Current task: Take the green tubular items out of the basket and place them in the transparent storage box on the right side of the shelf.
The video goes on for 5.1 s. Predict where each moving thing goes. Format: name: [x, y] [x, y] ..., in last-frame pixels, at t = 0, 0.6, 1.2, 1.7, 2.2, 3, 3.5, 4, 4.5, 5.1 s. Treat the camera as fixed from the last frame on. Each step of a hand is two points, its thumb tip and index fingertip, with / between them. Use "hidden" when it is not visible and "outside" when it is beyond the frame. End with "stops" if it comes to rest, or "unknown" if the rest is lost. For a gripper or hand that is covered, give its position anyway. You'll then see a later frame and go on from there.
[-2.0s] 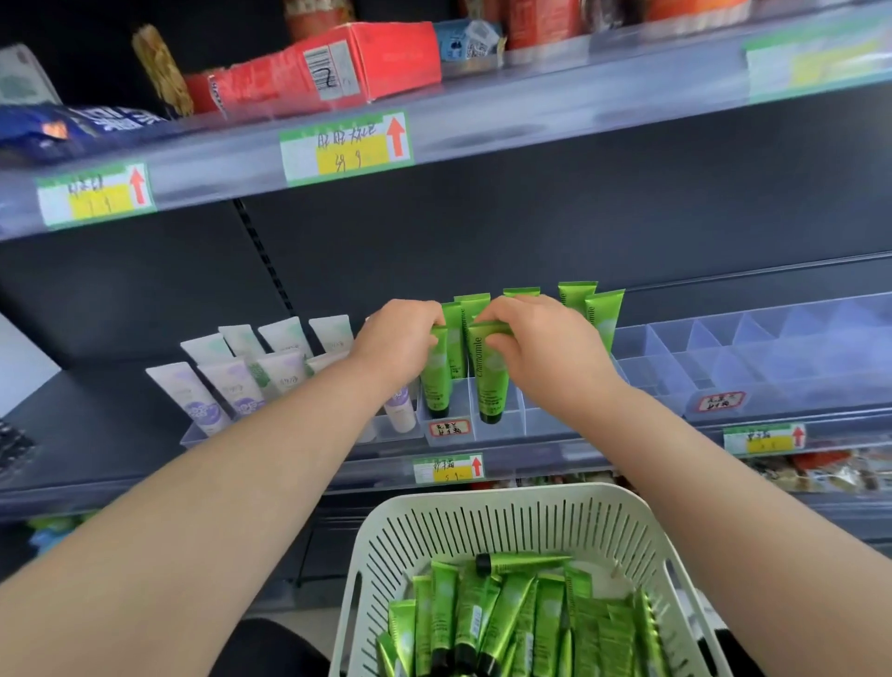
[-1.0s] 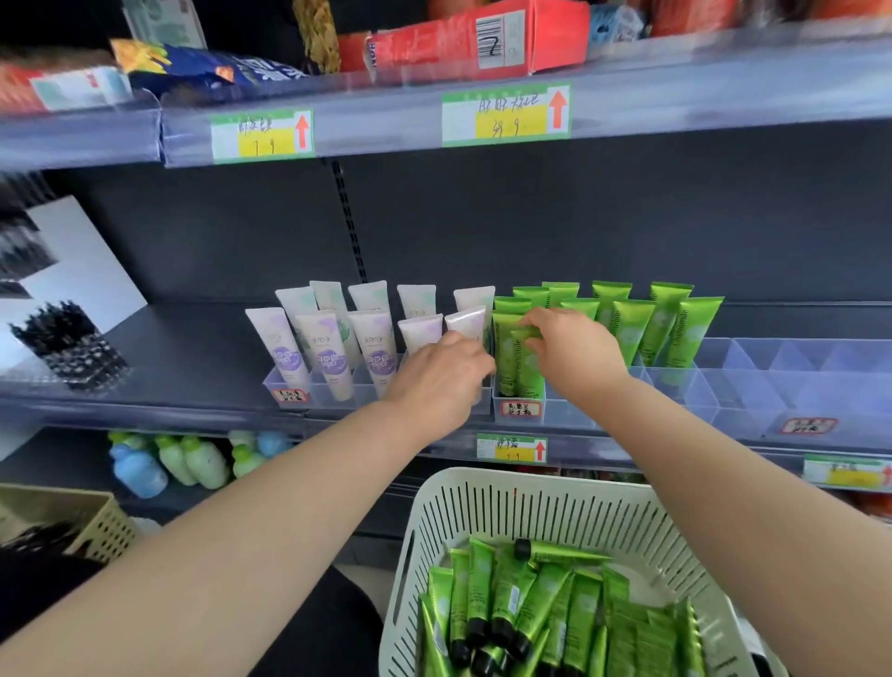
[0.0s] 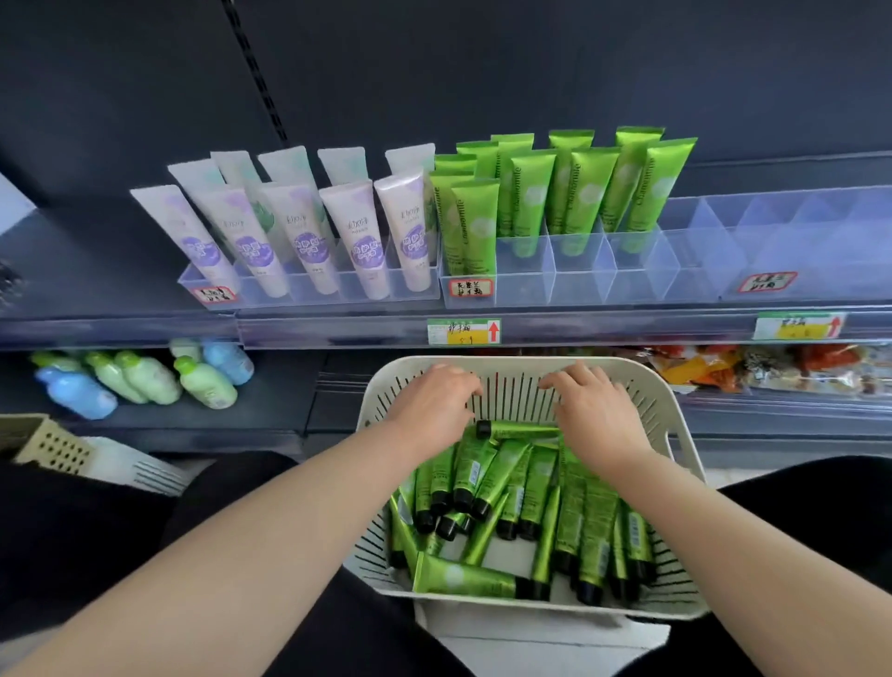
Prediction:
green tube with black cap: [470, 468] hidden hidden [465, 490] [479, 475] [501, 450] [519, 298] [538, 208] [517, 228] [512, 219]
green tube with black cap: [595, 537] [595, 537] [590, 532] [597, 541] [574, 481] [576, 453] [602, 331] [632, 233] [610, 213] [536, 215]
left hand: [472, 408]/[483, 384] [474, 463]/[485, 447] [486, 465]/[491, 445] [474, 462]/[481, 446] [465, 473]/[468, 450] [514, 428]/[498, 432] [522, 267]/[524, 239] [545, 160]/[553, 151] [522, 160]/[531, 139] [466, 262]/[484, 239]
right hand: [564, 404]/[543, 377] [601, 479]/[586, 460] [583, 486]/[567, 462] [600, 494]/[575, 485] [563, 457]/[547, 449] [569, 428]/[554, 424] [601, 290]/[580, 282] [637, 177]/[614, 170] [623, 148]/[603, 139] [542, 153]/[528, 143]

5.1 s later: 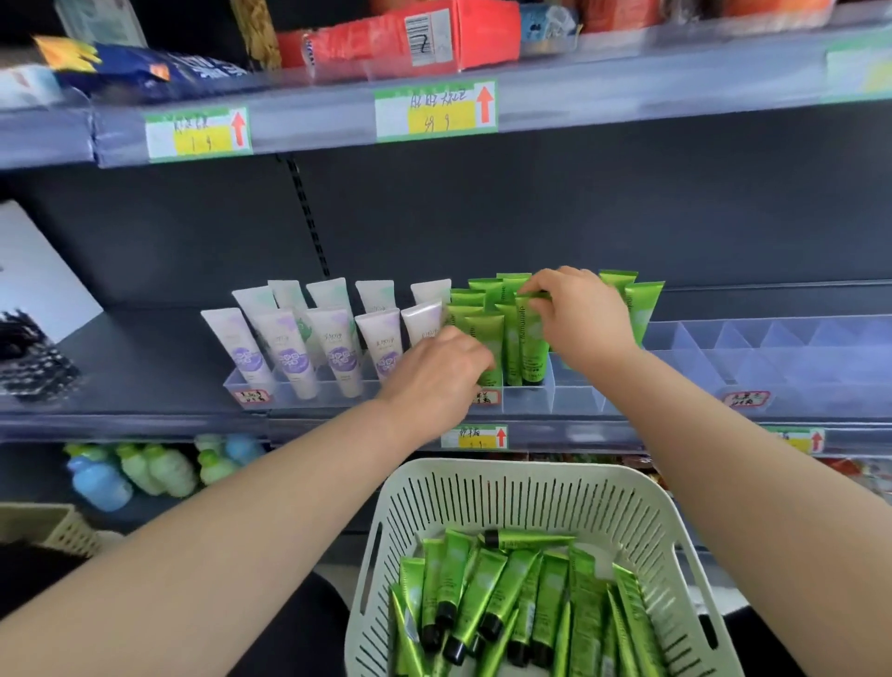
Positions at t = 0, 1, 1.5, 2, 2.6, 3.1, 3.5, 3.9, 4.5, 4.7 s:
green tube with black cap: [534, 341] [545, 362] stops
green tube with black cap: [475, 603] [475, 603] [475, 603] [475, 603] [475, 601] [475, 604] [475, 606] [509, 528] [600, 332] [588, 334]
green tube with black cap: hidden [557, 666] [557, 666] [555, 670] [555, 615] [561, 576] [563, 578] [580, 539] [651, 376] [655, 367]
left hand: [476, 379]/[491, 360] [478, 522]/[489, 505] [476, 584]/[482, 556] [478, 584]/[484, 557] [455, 572]/[469, 550] [467, 576]/[475, 545] [498, 566]/[485, 544] [521, 502]/[519, 485] [612, 296]/[621, 280] [600, 292]/[610, 280]
right hand: [537, 295]/[526, 286] [570, 504]/[553, 493] [598, 601]/[562, 577] [551, 607]/[573, 601] [553, 568]/[545, 565] [565, 542]/[558, 535] [567, 540]/[561, 532] [586, 505]/[574, 496] [673, 334]/[657, 325] [676, 322]/[661, 312]

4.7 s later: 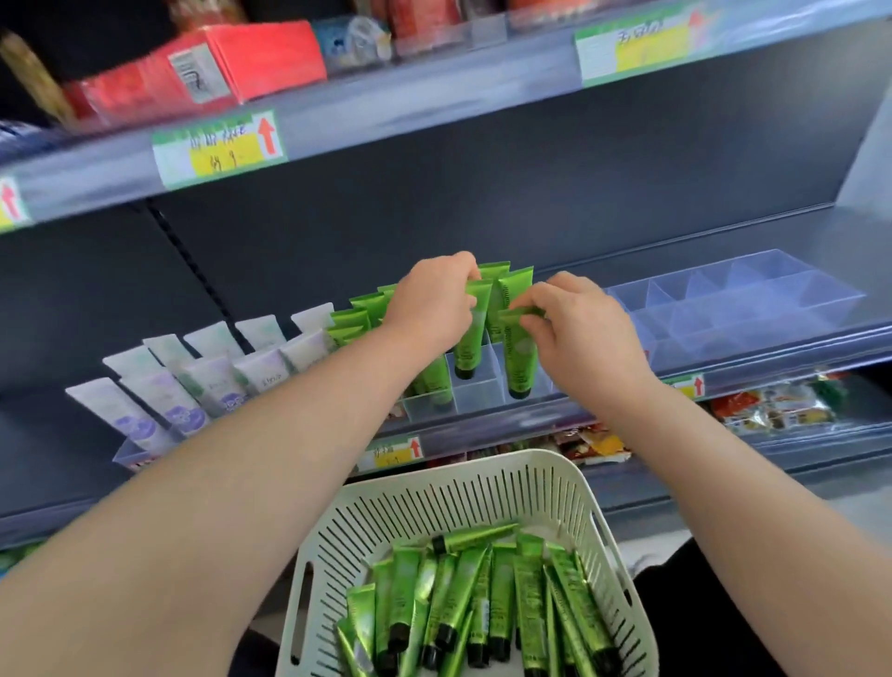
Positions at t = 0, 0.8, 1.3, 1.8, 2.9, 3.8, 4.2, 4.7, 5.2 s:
green tube with black cap: [471, 331] [455, 342] stops
green tube with black cap: [520, 355] [479, 335] [479, 350] stops
green tube with black cap: [459, 596] [459, 596] [459, 596] [459, 596] [459, 596] [468, 569] [471, 596] [459, 572] [476, 434]
green tube with black cap: hidden [524, 603] [524, 603] [524, 603] [530, 632] [515, 600] [514, 615] [506, 574] [537, 447]
left hand: [465, 290]/[473, 276] [440, 313]/[441, 291] [411, 381]/[424, 354] [417, 454]/[434, 434] [414, 600]/[428, 569] [452, 583]/[454, 579] [463, 613]/[457, 601] [465, 551]/[452, 547] [478, 410]/[484, 388]
right hand: [527, 309]/[515, 301] [486, 289]/[476, 280] [483, 318]/[471, 293] [486, 427]/[468, 401] [503, 604]/[512, 566] [516, 563]/[497, 544] [513, 576]/[495, 561] [505, 544]/[492, 527] [546, 417]/[526, 406]

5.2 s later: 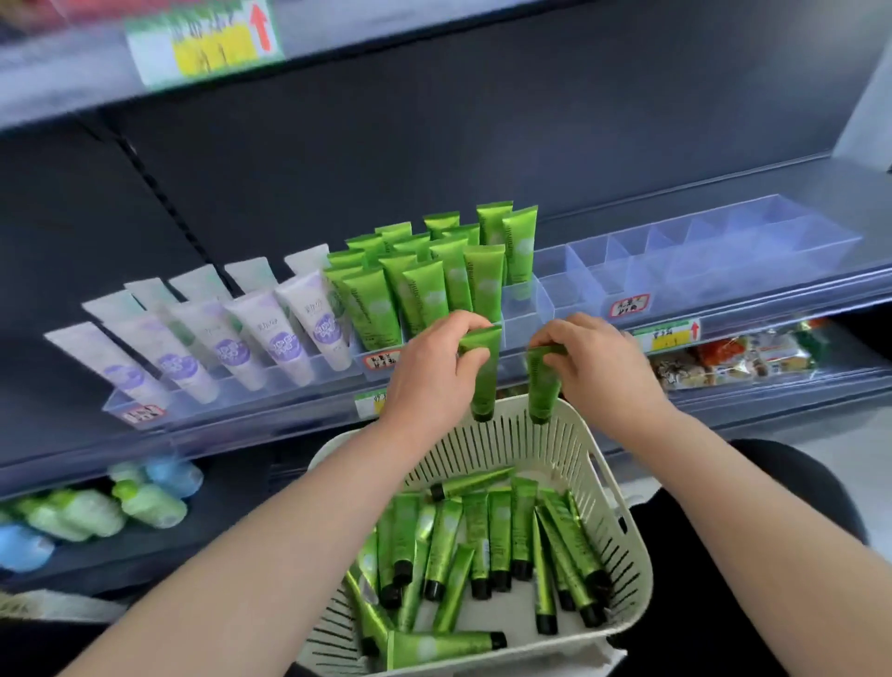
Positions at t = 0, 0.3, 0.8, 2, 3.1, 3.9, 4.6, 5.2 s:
green tube with black cap: [482, 373] [531, 258] [524, 264] [507, 257] stops
green tube with black cap: [544, 384] [588, 307] [606, 276] [528, 275] [529, 261] stops
transparent divided storage box: [467, 314] [467, 314] [467, 314] [467, 314] [468, 319] [461, 277] [467, 300] [469, 317]
left hand: [485, 348]/[492, 326] [528, 222]/[536, 202] [517, 221]/[528, 206] [439, 286]/[462, 262] [453, 377]/[418, 326] [447, 328]/[413, 283] [448, 347]/[408, 309] [445, 381]/[417, 332]
right hand: [552, 355]/[532, 344] [594, 270]/[569, 262] [612, 236]/[585, 231] [539, 243]/[518, 214] [495, 357]/[508, 307] [473, 303]/[491, 273] [476, 319]/[499, 296] [487, 354]/[504, 319]

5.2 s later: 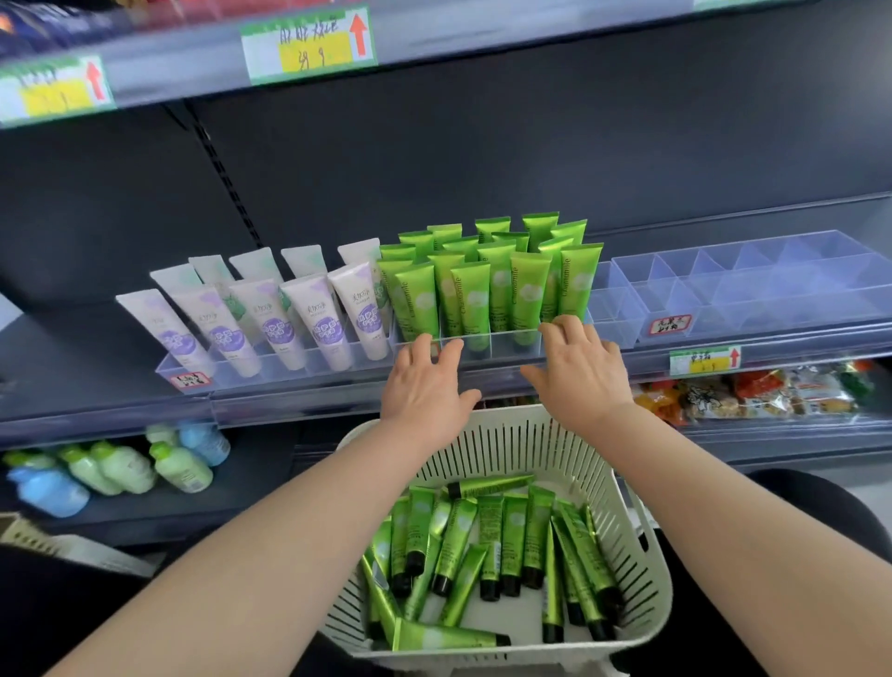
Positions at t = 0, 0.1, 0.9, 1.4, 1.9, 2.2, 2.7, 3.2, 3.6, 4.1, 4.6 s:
green tube with black cap: [449, 638] [449, 638] [449, 638] [449, 638] [450, 641] [465, 631] [489, 469] [613, 280] [623, 221] [595, 248] [592, 231]
green tube with black cap: [574, 572] [574, 572] [574, 572] [564, 577] [501, 542] [504, 530] [540, 453] [679, 295] [685, 232] [655, 224] [613, 250]
left hand: [479, 383]/[456, 333] [472, 399]/[463, 353] [455, 521]/[465, 495] [443, 538]/[462, 520] [411, 618]/[419, 614] [421, 610]/[424, 612] [483, 438]/[487, 424] [603, 245]/[609, 230] [624, 185]/[635, 187] [590, 199]/[606, 196] [595, 208]/[598, 198]
right hand: [522, 360]/[541, 329] [529, 380]/[536, 346] [565, 527]/[546, 489] [561, 526]/[540, 498] [487, 519]/[476, 512] [502, 505]/[489, 499] [545, 426]/[532, 410] [685, 259]/[665, 242] [693, 205]/[675, 189] [666, 195]/[649, 181] [631, 225]/[612, 214]

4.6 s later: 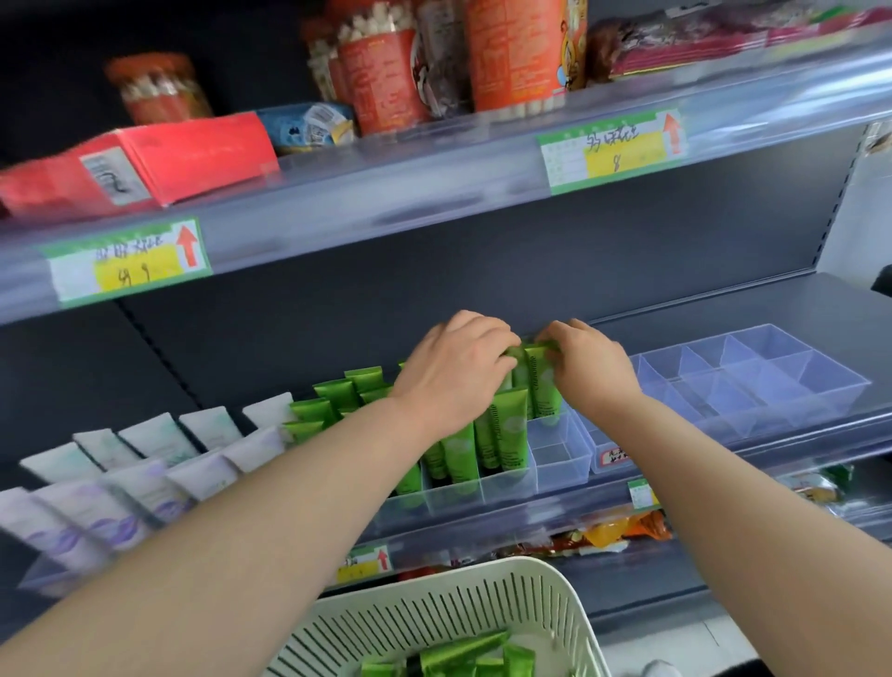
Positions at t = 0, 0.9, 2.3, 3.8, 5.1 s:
green tube with black cap: outside outside outside outside [551, 407]
green tube with black cap: outside outside outside outside [638, 431]
left hand: [511, 352]/[515, 336] [443, 536]/[457, 513] outside outside [537, 356]/[561, 353]
right hand: [558, 352]/[539, 339] [529, 540]/[507, 513] outside [486, 666]/[470, 653] [624, 364]/[599, 352]

